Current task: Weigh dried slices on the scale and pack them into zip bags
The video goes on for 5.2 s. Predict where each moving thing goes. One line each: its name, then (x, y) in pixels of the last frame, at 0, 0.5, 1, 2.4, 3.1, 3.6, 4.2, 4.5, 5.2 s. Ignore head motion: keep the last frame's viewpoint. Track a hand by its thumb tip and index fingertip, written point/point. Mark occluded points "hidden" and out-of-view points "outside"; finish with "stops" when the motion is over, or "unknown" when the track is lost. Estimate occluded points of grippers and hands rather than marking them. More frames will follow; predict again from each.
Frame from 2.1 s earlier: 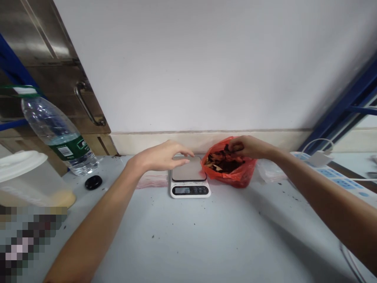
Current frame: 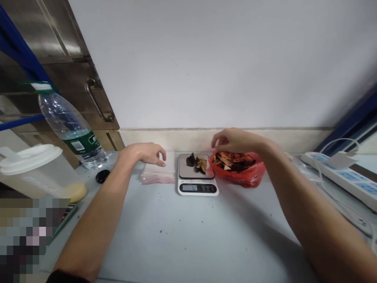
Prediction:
first handful of dried slices: (197, 163) (197, 163) (197, 163) (197, 163) (198, 162) (198, 161) (195, 158) (195, 155) (198, 160)
left hand: (165, 166)/(164, 161) (162, 173)/(163, 167) (165, 172)/(165, 168) (174, 142)/(173, 137) (179, 162)/(178, 143) (180, 168)/(179, 157) (191, 165)/(189, 150) (193, 161)/(192, 146) (180, 160)/(181, 144)

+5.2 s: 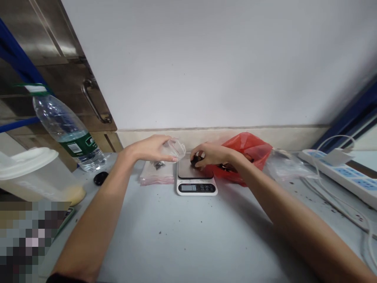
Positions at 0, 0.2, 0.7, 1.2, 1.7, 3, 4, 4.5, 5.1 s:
first handful of dried slices: (196, 160) (193, 149) (169, 163) (187, 172) (199, 170) (198, 159) (199, 168) (193, 167) (193, 166)
clear zip bag: (169, 153) (172, 160) (179, 150) (186, 156) (199, 153) (197, 143) (200, 159) (196, 158) (197, 156)
left hand: (178, 160)/(179, 144) (184, 167)/(182, 151) (185, 148)/(188, 133) (185, 127)/(189, 123) (191, 140)/(179, 140) (189, 129)/(177, 133) (200, 139)/(196, 148) (189, 138)/(187, 150) (186, 137)/(184, 147)
right hand: (198, 164)/(190, 165) (193, 157)/(188, 152) (195, 140)/(188, 139) (196, 143)/(205, 140) (206, 133)/(212, 122) (206, 137)/(209, 137) (198, 141)/(202, 144) (203, 140)/(209, 142) (215, 139)/(220, 141)

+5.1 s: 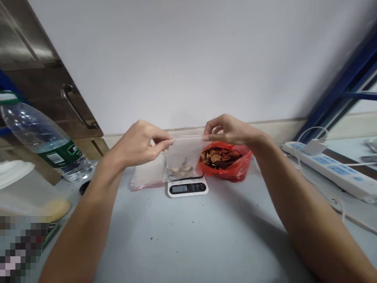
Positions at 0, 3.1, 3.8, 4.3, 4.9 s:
clear zip bag: (184, 158) (272, 158) stops
second handful of dried slices: hidden hidden (191, 146) (187, 164) (189, 164)
left hand: (171, 140)/(171, 150) (192, 156)/(193, 156) (167, 159)/(166, 152) (163, 162)/(164, 156) (164, 162)/(166, 156)

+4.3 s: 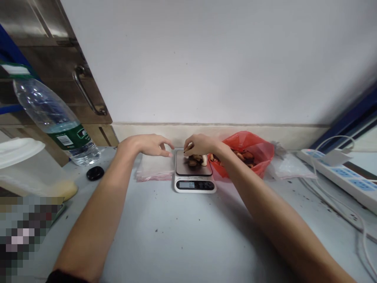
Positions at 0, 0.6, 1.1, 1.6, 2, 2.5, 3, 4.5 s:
clear zip bag: hidden hidden hidden hidden hidden (157, 157) (171, 151) (171, 152)
left hand: (172, 155)/(172, 149) (172, 156)/(173, 150) (171, 156)/(170, 152) (162, 174)/(161, 169) (157, 166)/(158, 168) (158, 151)/(162, 153) (177, 139)/(177, 131) (179, 165)/(179, 146)
right hand: (186, 156)/(183, 153) (186, 152)/(184, 149) (187, 148)/(184, 147) (210, 151)/(199, 146) (233, 159)/(221, 153) (218, 147)/(220, 148) (189, 135)/(180, 136) (203, 162)/(199, 160)

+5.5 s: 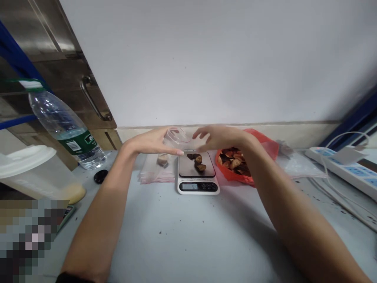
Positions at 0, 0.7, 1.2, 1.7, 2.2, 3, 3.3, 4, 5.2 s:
second handful of dried slices: (197, 162) (196, 153) (184, 140) (186, 164) (194, 159) (184, 159) (183, 156) (198, 166) (285, 147)
clear zip bag: (171, 147) (172, 156) (177, 154) (188, 151) (194, 148) (186, 147) (186, 146) (200, 154) (300, 158)
left hand: (186, 155)/(182, 135) (182, 166)/(182, 147) (192, 160)/(191, 138) (188, 139)/(192, 129) (190, 129)/(184, 132) (174, 122)/(173, 129) (173, 123)/(173, 129) (210, 124)/(203, 124) (238, 162)/(236, 168)
right hand: (195, 150)/(190, 139) (201, 158)/(196, 156) (187, 142)/(179, 128) (196, 135)/(198, 135) (201, 136)/(202, 127) (198, 130)/(203, 133) (203, 131)/(207, 136) (204, 153)/(196, 156) (230, 168)/(224, 160)

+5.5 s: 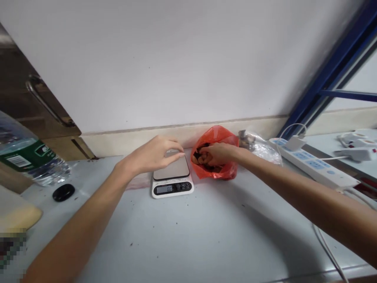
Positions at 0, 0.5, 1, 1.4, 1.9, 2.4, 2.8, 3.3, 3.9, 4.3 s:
third handful of dried slices: hidden (216, 141) (179, 145) (167, 162) (170, 167) stops
dark dried slice: hidden hidden hidden hidden (172, 150) (172, 151) (174, 141) (172, 143) (171, 150) (175, 148)
left hand: (183, 154)/(184, 160) (168, 158)/(172, 161) (152, 164)/(155, 161) (145, 167)/(147, 163) (149, 169)/(153, 164) (150, 169)/(153, 164) (145, 171)/(149, 167) (144, 171)/(148, 167) (133, 181)/(140, 174) (133, 184)/(139, 178)

